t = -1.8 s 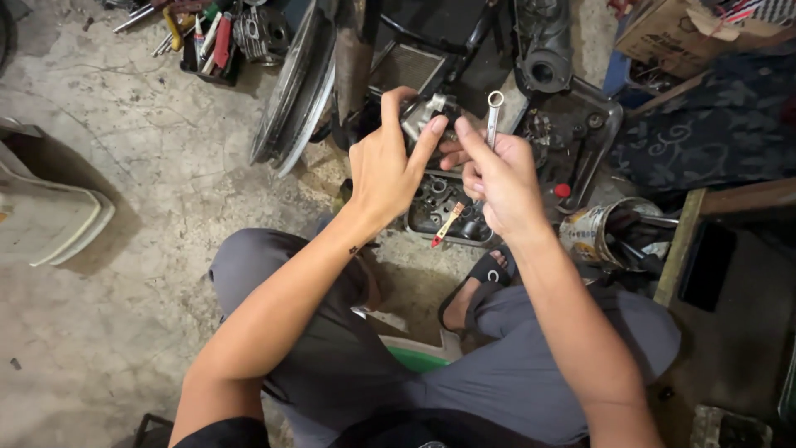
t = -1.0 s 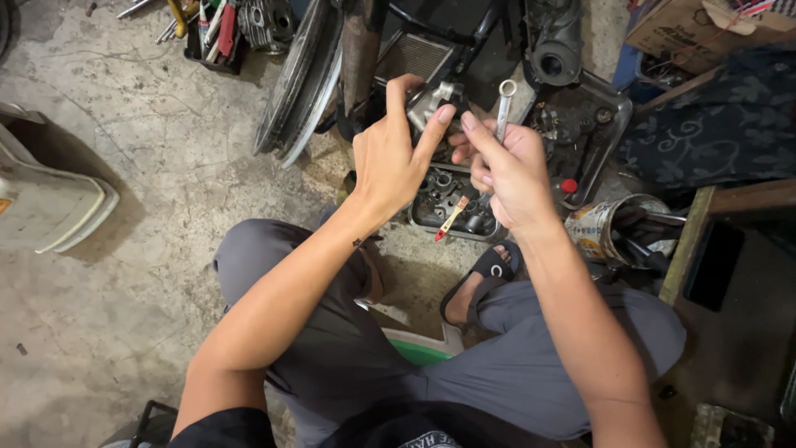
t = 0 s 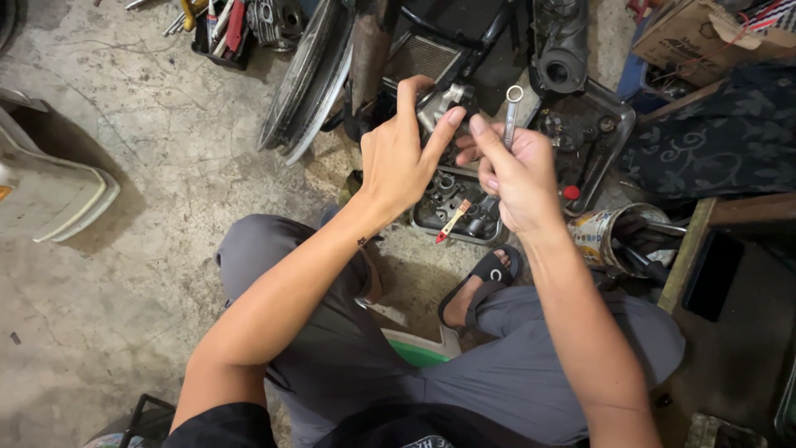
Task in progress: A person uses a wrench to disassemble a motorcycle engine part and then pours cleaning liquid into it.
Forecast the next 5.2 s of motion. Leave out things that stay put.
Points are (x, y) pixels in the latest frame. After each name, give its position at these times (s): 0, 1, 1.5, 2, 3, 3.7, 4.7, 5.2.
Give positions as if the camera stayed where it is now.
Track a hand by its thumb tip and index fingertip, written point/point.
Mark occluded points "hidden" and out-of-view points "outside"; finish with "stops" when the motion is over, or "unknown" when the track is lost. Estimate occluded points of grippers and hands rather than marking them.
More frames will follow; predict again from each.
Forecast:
small silver combination wrench: (509, 134) (511, 144) (511, 138) (513, 136) (517, 134) (512, 139) (498, 149) (488, 151)
left hand: (458, 113)/(430, 90) (455, 112)/(429, 89) (458, 113)/(430, 92) (463, 116)/(433, 88) (462, 115)/(432, 88) (457, 113)/(428, 92) (455, 108)/(446, 109) (448, 105)/(453, 101)
right hand: (472, 124)/(463, 140) (466, 130)/(472, 132) (465, 132)/(462, 141) (462, 128)/(466, 131) (474, 122)/(469, 136) (466, 128)/(463, 148) (460, 129)/(472, 137) (456, 129)/(472, 125)

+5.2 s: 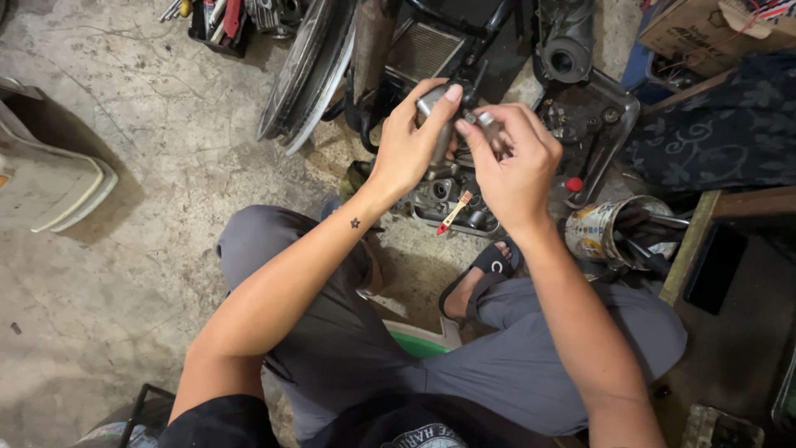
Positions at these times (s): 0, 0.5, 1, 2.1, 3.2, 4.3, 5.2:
small silver combination wrench: (496, 142) (536, 120) (538, 119) (532, 116) stops
left hand: (456, 93)/(460, 90) (483, 125)/(472, 96) (473, 112)/(462, 76) stops
right hand: (464, 119)/(480, 115) (504, 99)/(510, 95) (494, 102)/(496, 101) (489, 107)/(487, 112) (490, 108)/(490, 112) (490, 116)/(488, 107) (488, 108)/(488, 110)

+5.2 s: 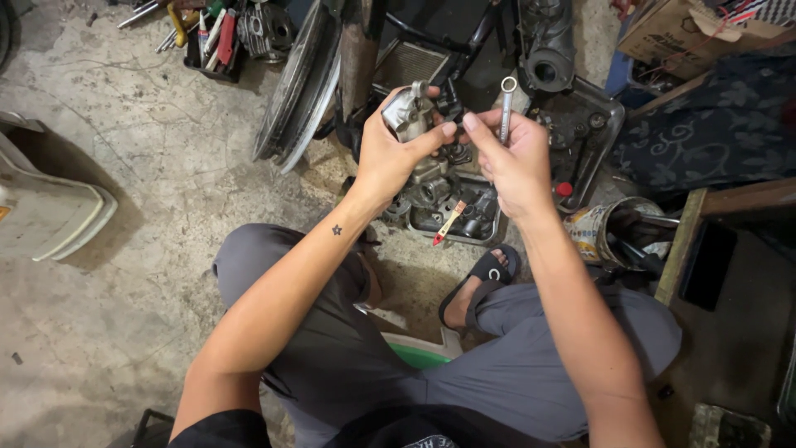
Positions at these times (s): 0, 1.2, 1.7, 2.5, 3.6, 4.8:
silver throttle body with intake manifold: (419, 131) (466, 141) (464, 135) (456, 142) (463, 143) (438, 139)
small silver combination wrench: (505, 126) (539, 143) (542, 145) (534, 154) (544, 155) (512, 169)
left hand: (453, 127)/(439, 96) (496, 154)/(486, 111) (493, 152)/(484, 112) (483, 159)/(475, 118) (473, 174)/(468, 140) (471, 131)/(460, 100)
right hand: (467, 121)/(467, 123) (508, 136)/(510, 135) (502, 146)/(509, 134) (497, 145)/(499, 148) (505, 142)/(509, 153) (520, 147)/(509, 143)

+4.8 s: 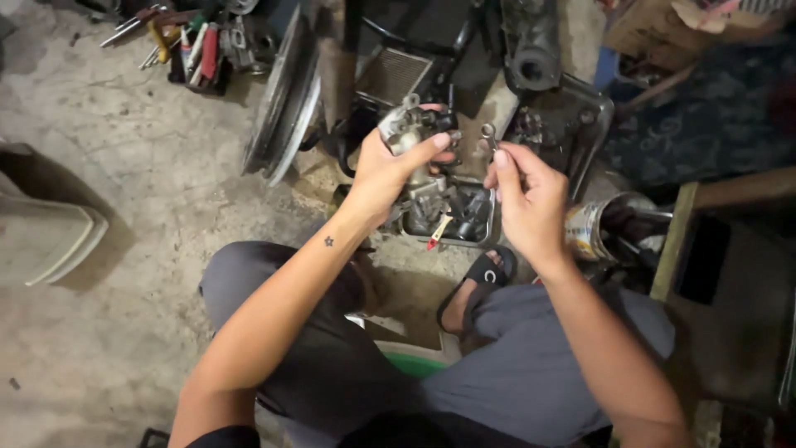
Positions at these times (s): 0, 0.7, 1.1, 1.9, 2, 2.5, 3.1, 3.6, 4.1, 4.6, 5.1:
silver throttle body with intake manifold: (417, 147) (422, 150) (428, 166) (434, 175) (434, 175) (430, 164) (430, 164) (435, 166) (433, 163) stops
small silver combination wrench: (494, 174) (484, 170) (502, 168) (501, 176) (498, 180) (506, 178) (499, 183) (509, 174) (511, 182) (477, 198) (506, 186)
small metal bolt: (455, 134) (467, 142) (474, 156) hidden hidden hidden (469, 170) (467, 172) stops
left hand: (448, 138)/(437, 106) (456, 148)/(444, 110) (464, 163)/(462, 146) (460, 186)/(449, 176) (455, 188)/(444, 176) (462, 166)/(453, 138) (460, 170)/(449, 158) (464, 178)/(459, 152) (461, 179)/(454, 170) (456, 175)/(450, 169) (458, 174)/(452, 156)
right hand: (500, 152)/(489, 148) (479, 170)/(474, 152) (486, 169)/(479, 153) (489, 187)/(485, 190) (485, 189)/(483, 195) (478, 164)/(474, 183) (470, 172)/(477, 171) (477, 164)/(473, 192) (472, 177)/(467, 184) (466, 185)/(468, 182) (471, 176)/(463, 201)

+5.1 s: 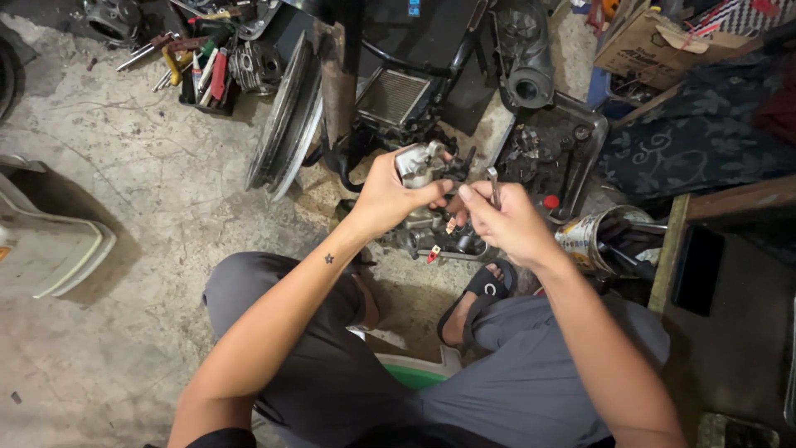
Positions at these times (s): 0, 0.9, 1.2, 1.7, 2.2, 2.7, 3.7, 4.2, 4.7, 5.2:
silver throttle body with intake manifold: (423, 174) (423, 174) (416, 163) (420, 167) (430, 169) (398, 173) (411, 168) (403, 164) stops
small silver combination wrench: (496, 195) (501, 193) (507, 185) (506, 188) (488, 176) (439, 223) (464, 247) (430, 238) (410, 257) (413, 264)
small metal bolt: (456, 187) (456, 186) (462, 172) (485, 181) hidden hidden hidden hidden hidden hidden
left hand: (451, 184)/(444, 168) (448, 184)/(441, 170) (443, 172)/(440, 152) (445, 177)/(445, 160) (447, 181)/(442, 157) (395, 127)/(389, 138) (387, 127)/(392, 129) (380, 126)/(391, 129) (389, 128)/(407, 134) (384, 117)/(408, 122)
right hand: (463, 186)/(456, 210) (464, 189)/(465, 184) (470, 179)/(474, 170) (481, 183)/(478, 171) (474, 165)/(474, 178) (433, 226)/(438, 227) (452, 243)/(454, 240) (425, 237)/(430, 237) (404, 271)/(402, 263) (417, 274)/(411, 270)

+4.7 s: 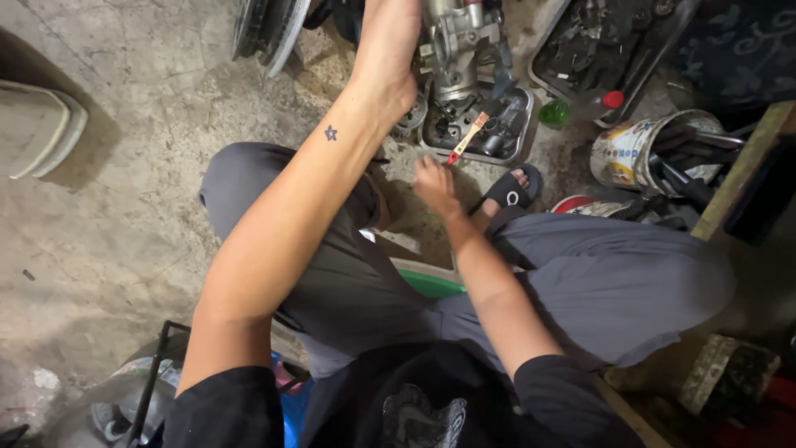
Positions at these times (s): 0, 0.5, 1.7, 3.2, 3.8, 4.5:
silver throttle body with intake manifold: (461, 40) (461, 33) (465, 38) (493, 12) (524, 25) (524, 60)
small silver combination wrench: (432, 162) (433, 170) (450, 182) stops
clear plastic bottle with red cap: (581, 107) (581, 107) (583, 114) outside (699, 71) (688, 95)
left hand: outside outside outside (531, 12)/outside (545, 29)/outside (507, 4)/(470, 68)
right hand: (420, 176)/(418, 165) (434, 179)/(427, 174) (581, 119)/(608, 90) (585, 43)/outside (583, 93)/(615, 10) (571, 103)/(603, 46)

